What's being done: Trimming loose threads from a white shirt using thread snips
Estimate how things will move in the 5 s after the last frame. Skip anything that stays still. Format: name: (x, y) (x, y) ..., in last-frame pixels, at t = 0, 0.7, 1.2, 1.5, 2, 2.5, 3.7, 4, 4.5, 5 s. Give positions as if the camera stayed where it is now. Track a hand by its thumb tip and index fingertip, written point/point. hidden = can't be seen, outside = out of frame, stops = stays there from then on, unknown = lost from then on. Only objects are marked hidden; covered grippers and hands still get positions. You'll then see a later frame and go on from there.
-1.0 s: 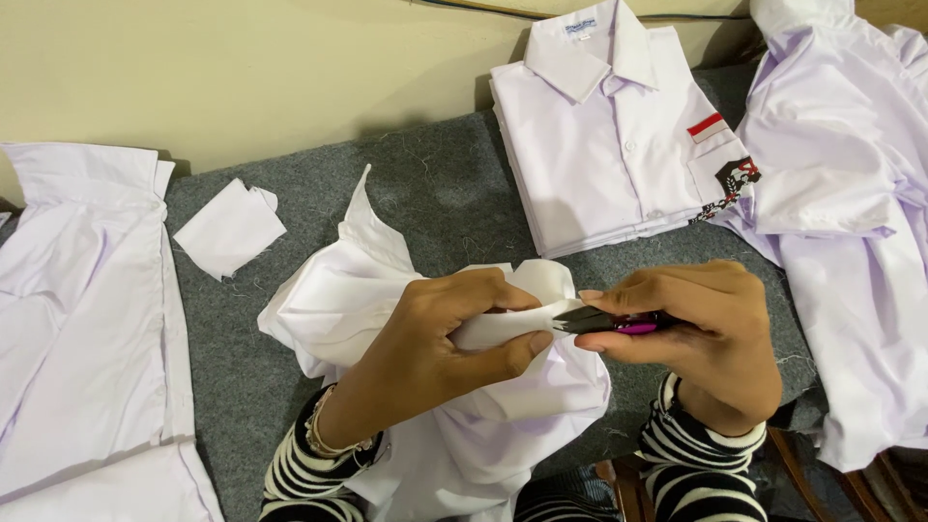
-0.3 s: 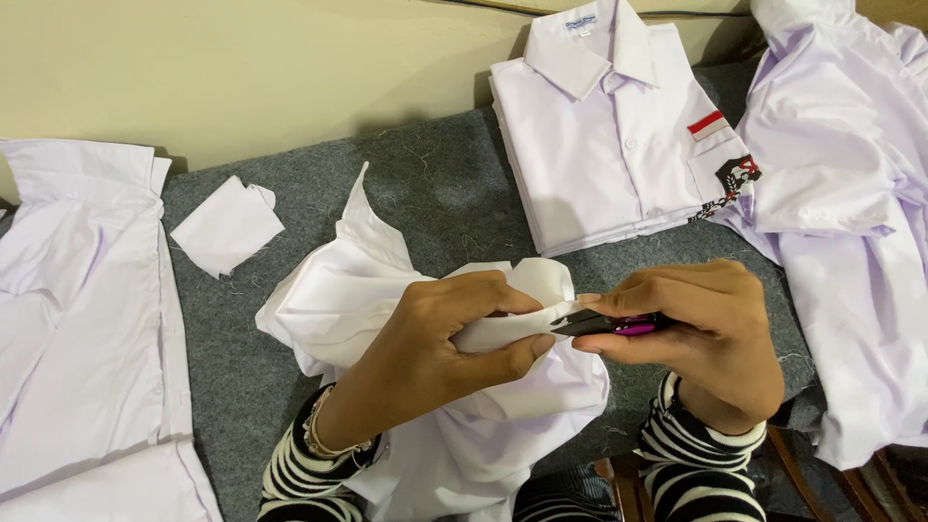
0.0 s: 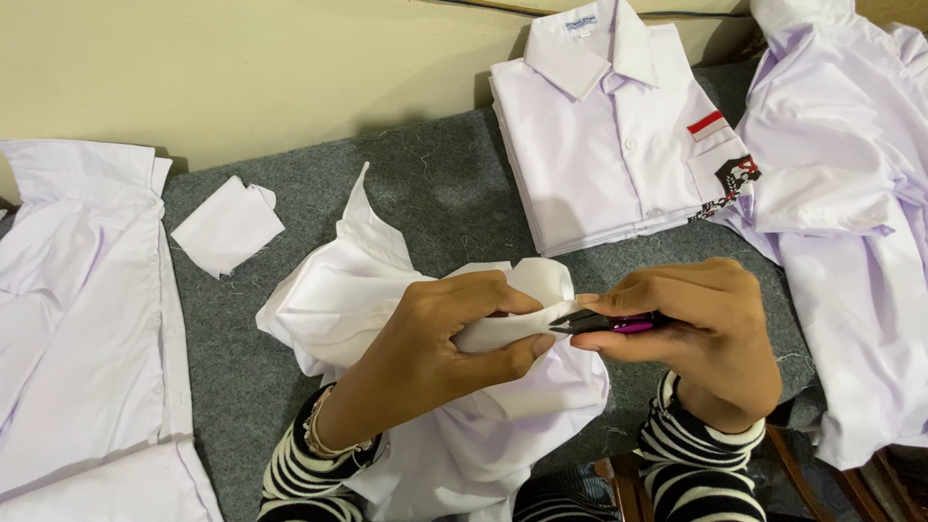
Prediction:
white shirt with red patch: (457, 370) (457, 371) (459, 376) (460, 382) (460, 385) (461, 387) (429, 404) (430, 407) (416, 429) (423, 445)
black and pink thread snips: (612, 320) (648, 316) (625, 318) (627, 317) (621, 323) (660, 303) (632, 390) (651, 401) (677, 453) (668, 500)
left hand: (548, 350)/(533, 321) (546, 351)/(532, 323) (533, 343)/(538, 331) (532, 351)/(540, 331) (500, 330)/(508, 321) (503, 326)/(511, 316) (427, 250)/(435, 241) (412, 258)/(420, 253) (578, 459)/(553, 415) (566, 465)/(524, 447)
right hand: (575, 350)/(599, 314) (609, 351)/(630, 287) (557, 340)/(569, 308) (561, 353)/(594, 313) (551, 343)/(539, 317) (569, 304)/(571, 298) (538, 395)/(608, 381) (563, 370)/(626, 388) (584, 419)/(644, 424) (656, 515)/(631, 440)

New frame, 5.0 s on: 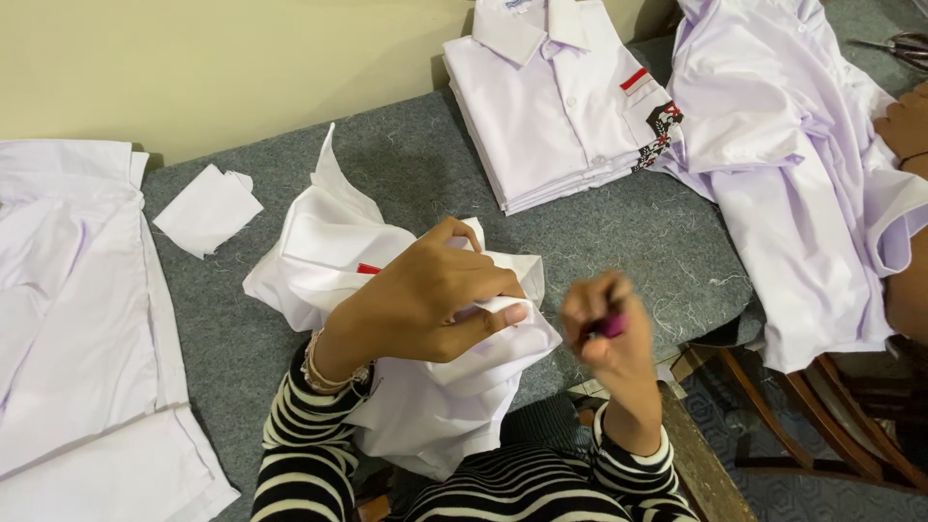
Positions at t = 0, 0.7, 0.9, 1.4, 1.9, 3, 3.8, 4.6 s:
white shirt with red patch: (406, 312) (410, 310) (410, 310) (407, 313) (406, 314) (397, 327) (523, 301) (468, 337)
black and pink thread snips: (606, 322) (565, 341) (560, 342) (554, 343) (570, 342) (615, 287) hidden hidden
left hand: (524, 309)/(491, 310) (527, 343)/(520, 340) (528, 344)/(522, 337) (528, 345)/(522, 338) (526, 344)/(520, 340) (582, 379)/(571, 367) (380, 424)/(373, 405) (285, 326)/(268, 318)
right hand: (604, 353)/(586, 317) (552, 370)/(546, 333) (548, 369)/(543, 337) (543, 367)/(543, 338) (553, 357)/(554, 340) (541, 333)/(535, 281) (812, 339)/(812, 320) (504, 220)/(510, 194)

